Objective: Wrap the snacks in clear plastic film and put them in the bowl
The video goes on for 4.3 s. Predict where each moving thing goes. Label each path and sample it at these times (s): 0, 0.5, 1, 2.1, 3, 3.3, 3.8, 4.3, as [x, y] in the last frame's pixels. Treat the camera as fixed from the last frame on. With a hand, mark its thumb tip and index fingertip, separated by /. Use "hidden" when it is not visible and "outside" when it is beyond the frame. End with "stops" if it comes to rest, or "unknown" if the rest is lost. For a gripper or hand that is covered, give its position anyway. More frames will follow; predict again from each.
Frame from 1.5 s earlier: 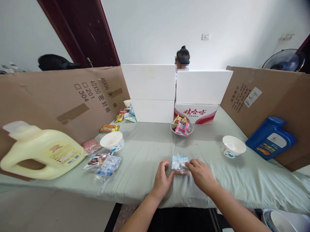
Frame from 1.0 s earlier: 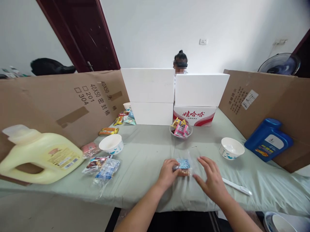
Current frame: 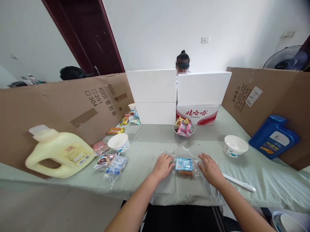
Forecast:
blue and orange snack packet: [184, 166] [184, 165] [188, 166] [182, 123] hidden hidden hidden hidden
clear plastic film sheet: [185, 168] [185, 172] [186, 171] [183, 171] [187, 180] [187, 179] [184, 172] [183, 173]
left hand: [172, 162]/[175, 159] [167, 195]/[176, 199] [187, 173]/[191, 159] [185, 126]/[182, 118] [166, 199]/[171, 194] [164, 181]/[164, 185] [161, 165]/[162, 163] [161, 166]/[161, 163]
right hand: [200, 162]/[198, 156] [195, 166]/[190, 161] [199, 167]/[195, 161] [198, 168]/[195, 162] [210, 203]/[204, 199] [210, 193]/[213, 193] [208, 172]/[208, 167] [205, 171]/[201, 167]

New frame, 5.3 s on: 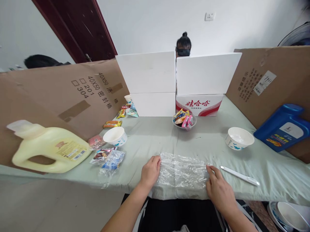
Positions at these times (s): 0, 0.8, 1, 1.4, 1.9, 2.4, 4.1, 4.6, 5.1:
clear plastic film sheet: [183, 172] [177, 174] [177, 173] [178, 173] [183, 176] [181, 172] [191, 184] [188, 171] [187, 170]
left hand: [158, 161]/[161, 161] [194, 196]/[197, 169] [187, 190]/[187, 164] [162, 184]/[165, 166] [157, 176]/[161, 177] [158, 165]/[159, 159] [186, 179]/[190, 175] [184, 179]/[186, 179] [185, 177]/[191, 177]
right hand: [211, 179]/[205, 167] [200, 175]/[203, 170] [186, 185]/[189, 164] [193, 195]/[189, 169] [211, 189]/[206, 187] [204, 171]/[204, 169] [203, 208]/[196, 212] [185, 156]/[182, 153] [185, 155]/[183, 154]

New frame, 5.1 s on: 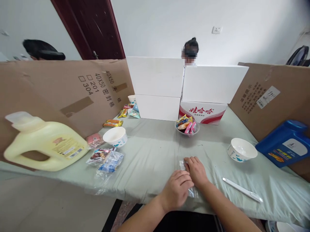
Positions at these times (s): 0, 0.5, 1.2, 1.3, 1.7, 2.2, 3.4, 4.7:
left hand: [186, 187]/[193, 187] [189, 201]/[190, 199] [187, 200]/[190, 202] [186, 199]/[188, 202] [185, 172]/[185, 172] [185, 168]/[183, 169] [179, 187]/[183, 179] [178, 186]/[181, 180]
right hand: [186, 163]/[184, 161] [183, 164]/[181, 154] [185, 181]/[180, 168] [188, 201]/[183, 181] [194, 175]/[189, 174] [194, 169]/[190, 170] [186, 184]/[182, 175] [232, 153]/[233, 148]

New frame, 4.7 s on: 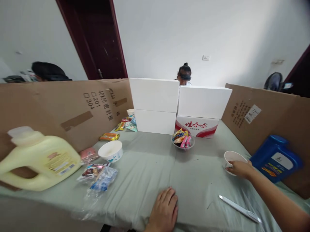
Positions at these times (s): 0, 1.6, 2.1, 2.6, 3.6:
white paper bowl with teal print: [235, 162] [221, 128] stops
white paper bowl with teal print: [111, 151] [111, 151] [111, 151] [111, 151] [120, 147]
metal bowl of snacks: [183, 140] [248, 178] [233, 143] [228, 138] hidden
right hand: [228, 167]/[229, 162] [258, 193]/[260, 195] [235, 151]/[238, 153] [224, 147]/[228, 143] [187, 175]/[187, 174]

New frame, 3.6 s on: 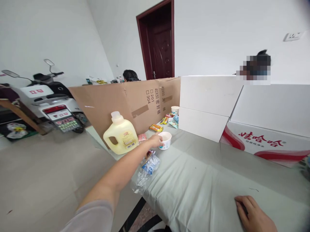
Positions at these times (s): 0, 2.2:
white paper bowl with teal print: [164, 140] outside
left hand: [164, 146]/[162, 143] [151, 172]/[151, 175]
right hand: [236, 203]/[235, 201] outside

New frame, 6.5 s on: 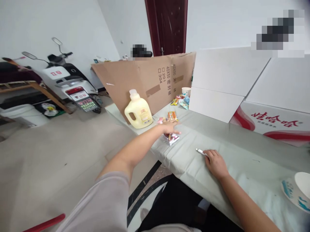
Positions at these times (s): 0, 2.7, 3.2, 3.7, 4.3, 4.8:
white utility knife: [202, 153] hidden hidden hidden [209, 157] [211, 157]
film-wrapped green snack: hidden hidden hidden [185, 94] [176, 98] [176, 104]

